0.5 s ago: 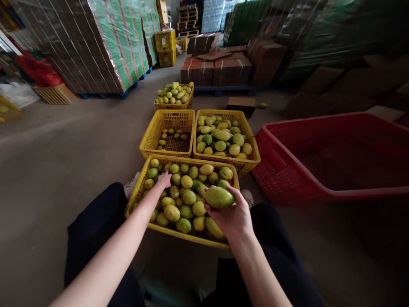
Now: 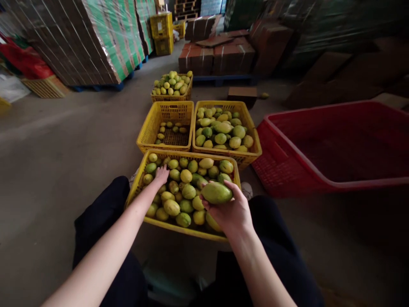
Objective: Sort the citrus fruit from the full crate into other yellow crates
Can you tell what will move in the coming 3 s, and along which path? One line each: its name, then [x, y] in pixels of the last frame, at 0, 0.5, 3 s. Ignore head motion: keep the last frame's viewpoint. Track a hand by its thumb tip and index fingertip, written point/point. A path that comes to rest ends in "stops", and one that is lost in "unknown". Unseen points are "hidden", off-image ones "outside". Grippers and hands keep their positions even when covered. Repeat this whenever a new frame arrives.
smooth oblong green citrus: [217, 193] [217, 189] [185, 201]
left hand: [166, 179]/[170, 173] [164, 179]/[170, 173] [152, 184]/[172, 193]
right hand: [221, 180]/[215, 181] [222, 177]/[216, 177] [192, 194]/[180, 193]

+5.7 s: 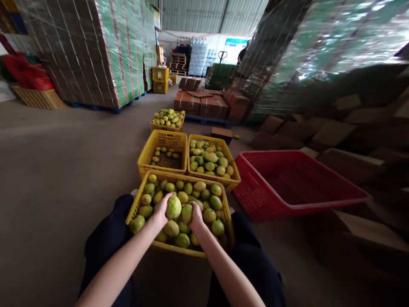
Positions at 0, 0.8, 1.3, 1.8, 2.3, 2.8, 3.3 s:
smooth oblong green citrus: hidden [187, 211] [188, 215] [197, 211] [194, 211] stops

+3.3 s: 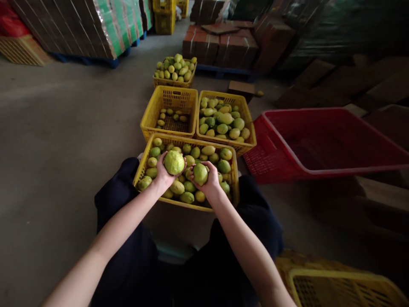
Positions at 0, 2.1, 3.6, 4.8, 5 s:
smooth oblong green citrus: [201, 174] [198, 171] [186, 177] [175, 163] [171, 163]
large bumpy green-yellow citrus: [174, 162] [175, 164] [172, 171] [203, 163] [210, 160]
left hand: [168, 151]/[175, 149] [170, 149]/[177, 150] [170, 157]/[170, 157] [174, 151]/[179, 153] [170, 152]/[175, 154]
right hand: [201, 162]/[198, 162] [199, 154]/[194, 165] [182, 161]/[184, 174] [201, 160]/[205, 155] [218, 151]/[211, 153]

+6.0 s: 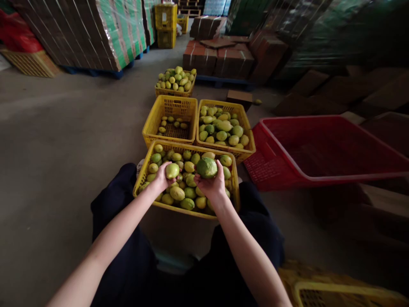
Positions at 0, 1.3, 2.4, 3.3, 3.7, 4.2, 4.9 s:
smooth oblong green citrus: [172, 171] [174, 168] [169, 167] [172, 165] [175, 162] [171, 168] [170, 165]
large bumpy green-yellow citrus: [206, 167] [196, 165] [190, 171] [197, 173] [198, 172] [192, 171] [195, 171]
left hand: [172, 163]/[178, 163] [176, 155]/[180, 153] [164, 157]/[168, 155] [166, 159]/[174, 159] [168, 157]/[176, 155] [169, 152]/[173, 159] [165, 157]/[170, 155]
right hand: [214, 160]/[203, 162] [191, 169]/[202, 158] [190, 170]/[194, 161] [200, 168]/[191, 168] [203, 167]/[194, 166] [186, 174]/[193, 162] [200, 163]/[199, 162]

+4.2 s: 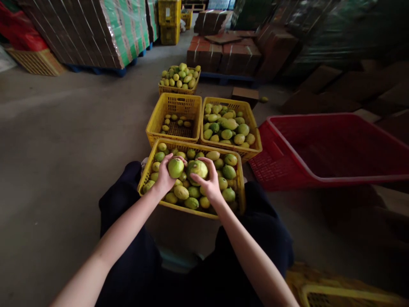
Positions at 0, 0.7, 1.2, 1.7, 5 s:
large bumpy green-yellow citrus: [197, 171] [201, 170] [202, 173] [202, 176] [218, 188]
left hand: [174, 151]/[178, 158] [169, 156]/[175, 154] [171, 160]/[178, 157] [171, 159]/[179, 158] unknown
right hand: [192, 174]/[198, 162] [206, 163]/[204, 162] [209, 163]/[205, 164] [208, 167]/[204, 165] [220, 177]/[218, 180]

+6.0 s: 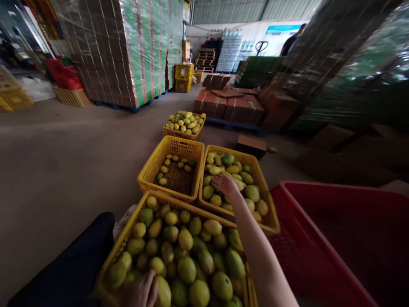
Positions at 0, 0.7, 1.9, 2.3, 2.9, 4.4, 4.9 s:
smooth oblong yellow citrus: hidden [189, 296] [195, 269] [190, 273] [167, 277] [180, 280] [198, 273]
wrinkled yellow citrus: hidden hidden hidden hidden [129, 248] [152, 253] [154, 253]
left hand: [150, 282]/[159, 274] [152, 274]/[152, 274] [160, 233]/[157, 219] unknown
right hand: [222, 177]/[220, 175] [185, 282]/[184, 277] [190, 264]/[201, 256] [198, 278]/[195, 261] [170, 290]/[175, 261] [175, 287]/[184, 246] [203, 250]/[197, 249]

